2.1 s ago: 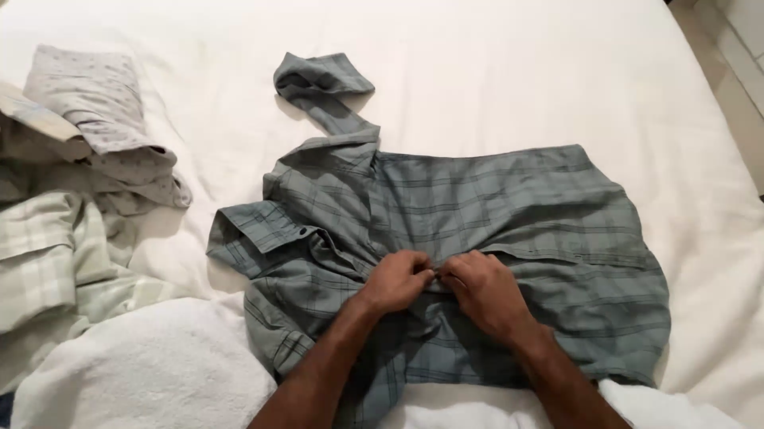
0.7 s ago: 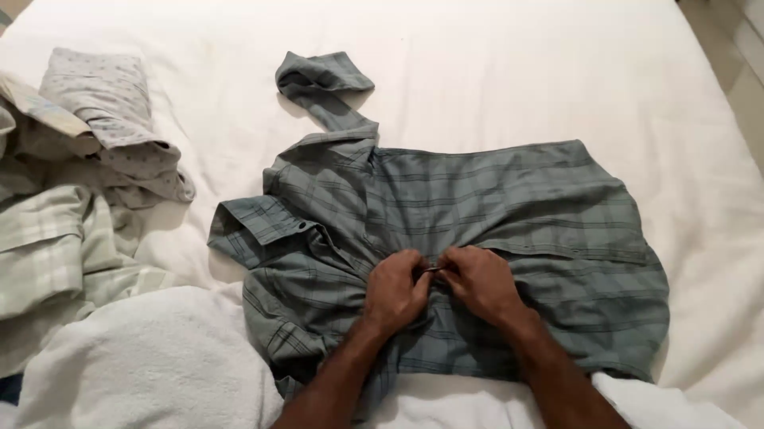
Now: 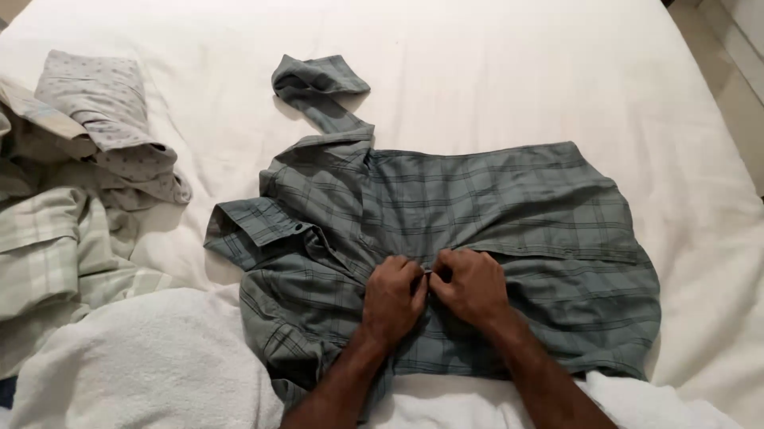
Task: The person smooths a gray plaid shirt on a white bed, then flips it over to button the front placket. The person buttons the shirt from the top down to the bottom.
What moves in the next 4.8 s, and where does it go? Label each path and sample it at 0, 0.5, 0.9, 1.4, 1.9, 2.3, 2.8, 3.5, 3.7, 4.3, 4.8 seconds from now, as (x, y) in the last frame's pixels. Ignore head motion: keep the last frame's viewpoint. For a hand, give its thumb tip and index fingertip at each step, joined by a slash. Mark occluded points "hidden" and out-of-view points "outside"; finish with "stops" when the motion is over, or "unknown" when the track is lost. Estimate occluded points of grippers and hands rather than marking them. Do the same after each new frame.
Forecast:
left hand: (424, 277)/(419, 276) (425, 276)/(423, 273) (430, 278)/(435, 264) (467, 247)/(465, 245) (468, 249)/(464, 246) (473, 243)/(468, 241) (476, 256)/(470, 263) (478, 265)/(474, 269) (480, 272)/(475, 267) (478, 271)/(473, 267) (478, 270)/(469, 270)
right hand: (430, 274)/(441, 269) (433, 273)/(443, 273) (480, 267)/(485, 255) (500, 259)/(501, 252) (485, 271)/(493, 257) (486, 258)/(488, 251) (490, 263)/(495, 260) (488, 268)/(493, 264) (485, 272)/(491, 259) (488, 275)/(491, 270) (485, 276)/(490, 270)

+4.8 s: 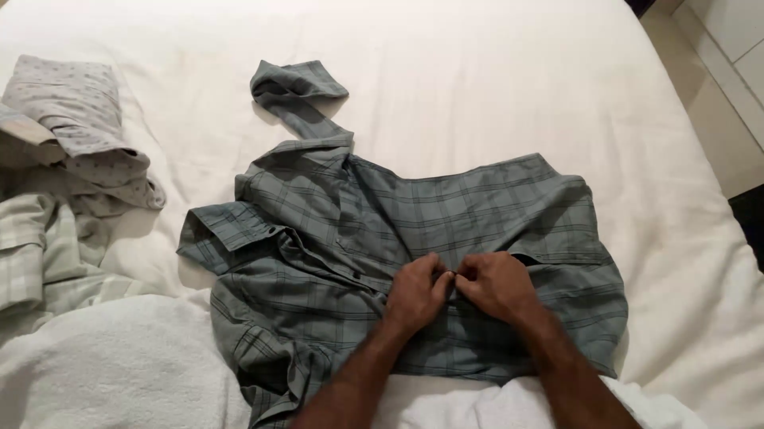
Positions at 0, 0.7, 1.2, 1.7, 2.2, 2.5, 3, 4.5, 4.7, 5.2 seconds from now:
gray plaid shirt: (405, 265) (403, 265) (402, 267) (403, 266) (390, 269) (380, 275) stops
left hand: (449, 273)/(440, 273) (449, 275)/(443, 273) (448, 279)/(443, 276) (450, 282)/(446, 276) (430, 305)/(418, 292) (413, 305)/(395, 295) (447, 295)/(449, 282) (447, 285)/(444, 287) stops
right hand: (457, 278)/(463, 273) (455, 280)/(463, 275) (454, 282)/(460, 277) (461, 289)/(461, 278) (484, 301)/(483, 287) (475, 309)/(475, 306) (474, 319)/(475, 309) (460, 291)/(460, 279) (459, 290)/(459, 279) (455, 293)/(461, 286)

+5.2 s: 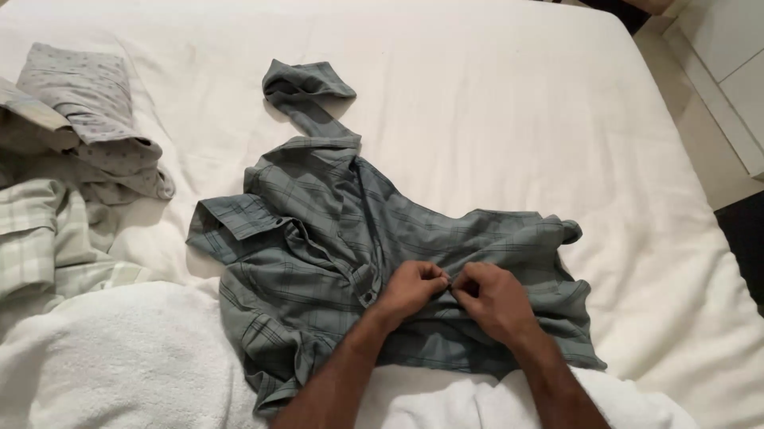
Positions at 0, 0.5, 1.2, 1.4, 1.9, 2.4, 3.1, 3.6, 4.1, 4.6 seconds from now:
left hand: (445, 283)/(446, 286) (451, 292)/(448, 286) (447, 287)/(443, 283) (446, 288)/(441, 283) (445, 286)/(439, 283) (446, 284)/(441, 284) (492, 300)/(488, 291) (490, 276)/(485, 272) (484, 275)/(478, 275) (484, 288)/(479, 284)
right hand: (455, 292)/(461, 286) (454, 291)/(458, 278) (455, 291)/(461, 286) (455, 291)/(461, 286) (455, 292)/(460, 286) (454, 291)/(457, 285) (538, 292)/(528, 287) (517, 303)/(510, 294) (506, 309)/(508, 301) (501, 304)/(502, 294)

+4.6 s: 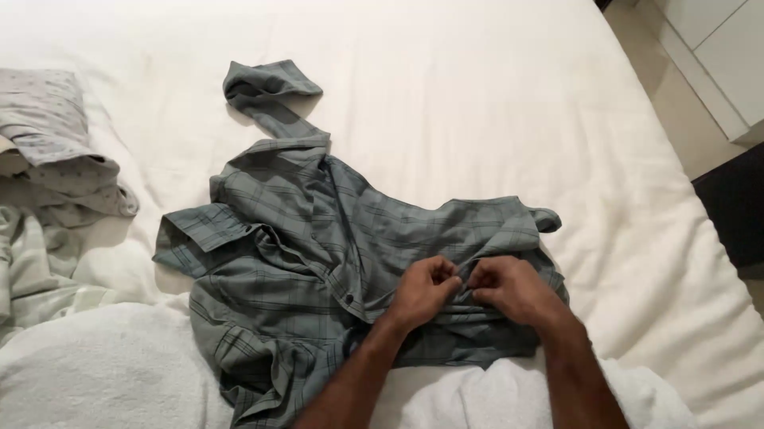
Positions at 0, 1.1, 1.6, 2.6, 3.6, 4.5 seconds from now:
right hand: (475, 295)/(476, 285) (464, 276)/(464, 267) (465, 280)/(466, 273) (462, 280)/(465, 275) (463, 278)/(467, 272) (465, 280)/(470, 278)

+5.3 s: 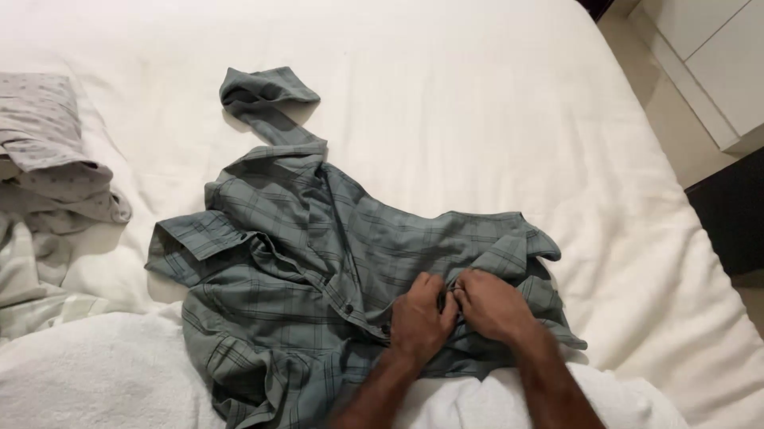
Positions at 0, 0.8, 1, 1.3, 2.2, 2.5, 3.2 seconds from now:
gray plaid shirt: (352, 284) (353, 286) (354, 287) (353, 287) (358, 285) (370, 284) (395, 251)
left hand: (452, 294)/(440, 294) (452, 295)/(441, 292) (455, 300)/(450, 284) (451, 293)/(449, 287) (430, 306)/(429, 297) (255, 196)/(251, 177) (247, 100)/(244, 101)
right hand: (456, 291)/(464, 292) (457, 295)/(467, 291) (459, 292)/(466, 288) (478, 294)/(471, 285) (568, 280)/(556, 264) (566, 239)/(564, 227) (575, 212)/(574, 212)

